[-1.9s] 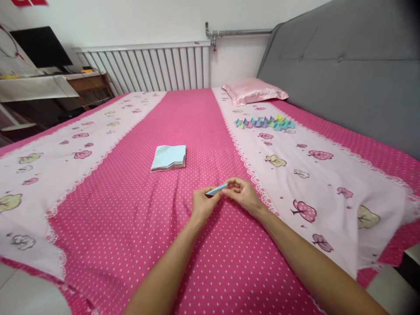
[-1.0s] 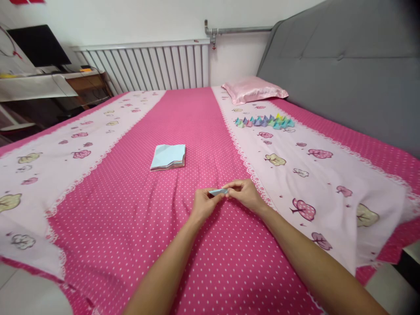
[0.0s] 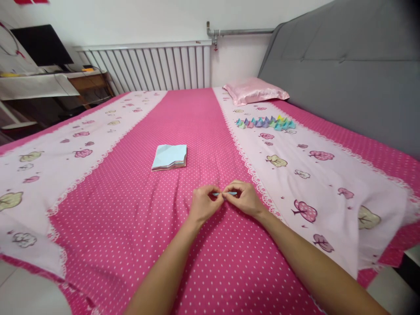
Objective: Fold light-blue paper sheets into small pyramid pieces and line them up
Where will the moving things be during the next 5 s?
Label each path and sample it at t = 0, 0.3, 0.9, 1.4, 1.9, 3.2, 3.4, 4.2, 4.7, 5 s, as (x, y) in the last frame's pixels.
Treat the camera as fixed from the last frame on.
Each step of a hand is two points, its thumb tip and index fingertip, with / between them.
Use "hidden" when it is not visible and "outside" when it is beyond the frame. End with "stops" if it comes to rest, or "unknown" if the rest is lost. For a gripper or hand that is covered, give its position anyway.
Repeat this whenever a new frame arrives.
left hand: (221, 195)/(223, 195) (223, 196)/(224, 196) (223, 193)/(225, 187) (221, 186)/(223, 186) (223, 186)/(225, 183) (232, 197)/(231, 185) (232, 196)/(231, 186) (226, 194)/(222, 181) (228, 193)/(220, 177) (230, 195)/(223, 182)
right hand: (225, 194)/(224, 195) (225, 193)/(225, 195) (229, 187)/(229, 187) (225, 192)/(223, 188) (225, 191)/(222, 189) (224, 192)/(221, 186) (224, 192)/(221, 185) (227, 190)/(219, 188) (222, 193)/(220, 187) (224, 192)/(221, 181)

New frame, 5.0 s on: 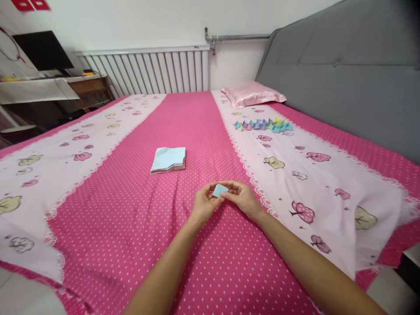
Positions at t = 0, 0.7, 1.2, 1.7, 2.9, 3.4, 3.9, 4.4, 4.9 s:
left hand: (228, 197)/(221, 184) (230, 200)/(223, 203) (230, 201)/(225, 202) (231, 198)/(226, 199) (223, 191)/(221, 194) stops
right hand: (222, 194)/(220, 184) (223, 192)/(228, 197) (224, 190)/(225, 194) (226, 187)/(227, 192) (226, 186)/(226, 188) stops

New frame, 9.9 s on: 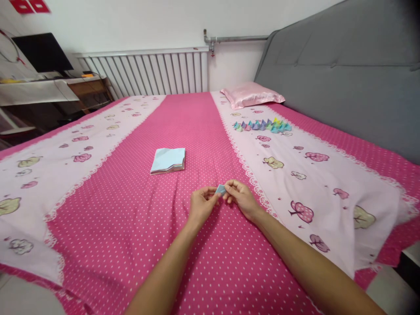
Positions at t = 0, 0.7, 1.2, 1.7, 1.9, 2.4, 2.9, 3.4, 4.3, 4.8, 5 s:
left hand: (224, 193)/(222, 191) (219, 194)/(221, 193) (219, 192)/(219, 192) (219, 193)/(220, 196) (220, 194)/(220, 196) (220, 191)/(220, 190) (221, 190)/(220, 192) (221, 193)/(220, 194) (217, 188)/(217, 190) stops

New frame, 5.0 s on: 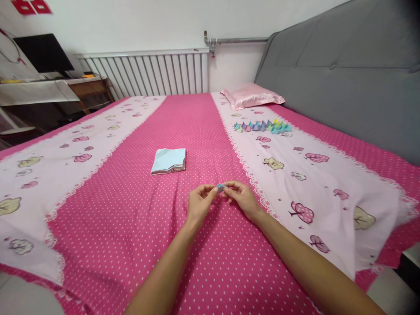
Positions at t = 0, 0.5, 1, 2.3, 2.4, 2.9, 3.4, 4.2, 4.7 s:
left hand: (218, 188)/(217, 188) (218, 196)/(223, 192) (218, 192)/(218, 193) (217, 196)/(218, 197) (217, 196)/(218, 197) (214, 196)/(216, 197) (218, 195)/(219, 196) (216, 196)/(217, 195) (215, 196)/(215, 197)
right hand: (224, 189)/(222, 186) (226, 187)/(226, 186) (223, 189)/(221, 190) (222, 194)/(222, 196) (222, 194)/(222, 196) (224, 193)/(224, 195) (223, 193)/(221, 194) stops

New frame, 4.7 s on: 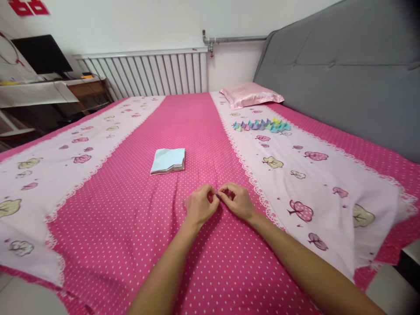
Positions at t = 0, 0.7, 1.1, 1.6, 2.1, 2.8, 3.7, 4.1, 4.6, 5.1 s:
right hand: (219, 192)/(218, 195) (219, 194)/(218, 196) (225, 188)/(224, 191) (228, 190)/(225, 191) (223, 196)/(217, 196) (223, 196)/(217, 194) (221, 195)/(218, 196) (222, 196)/(218, 196) (221, 196)/(217, 196) (223, 193)/(222, 193)

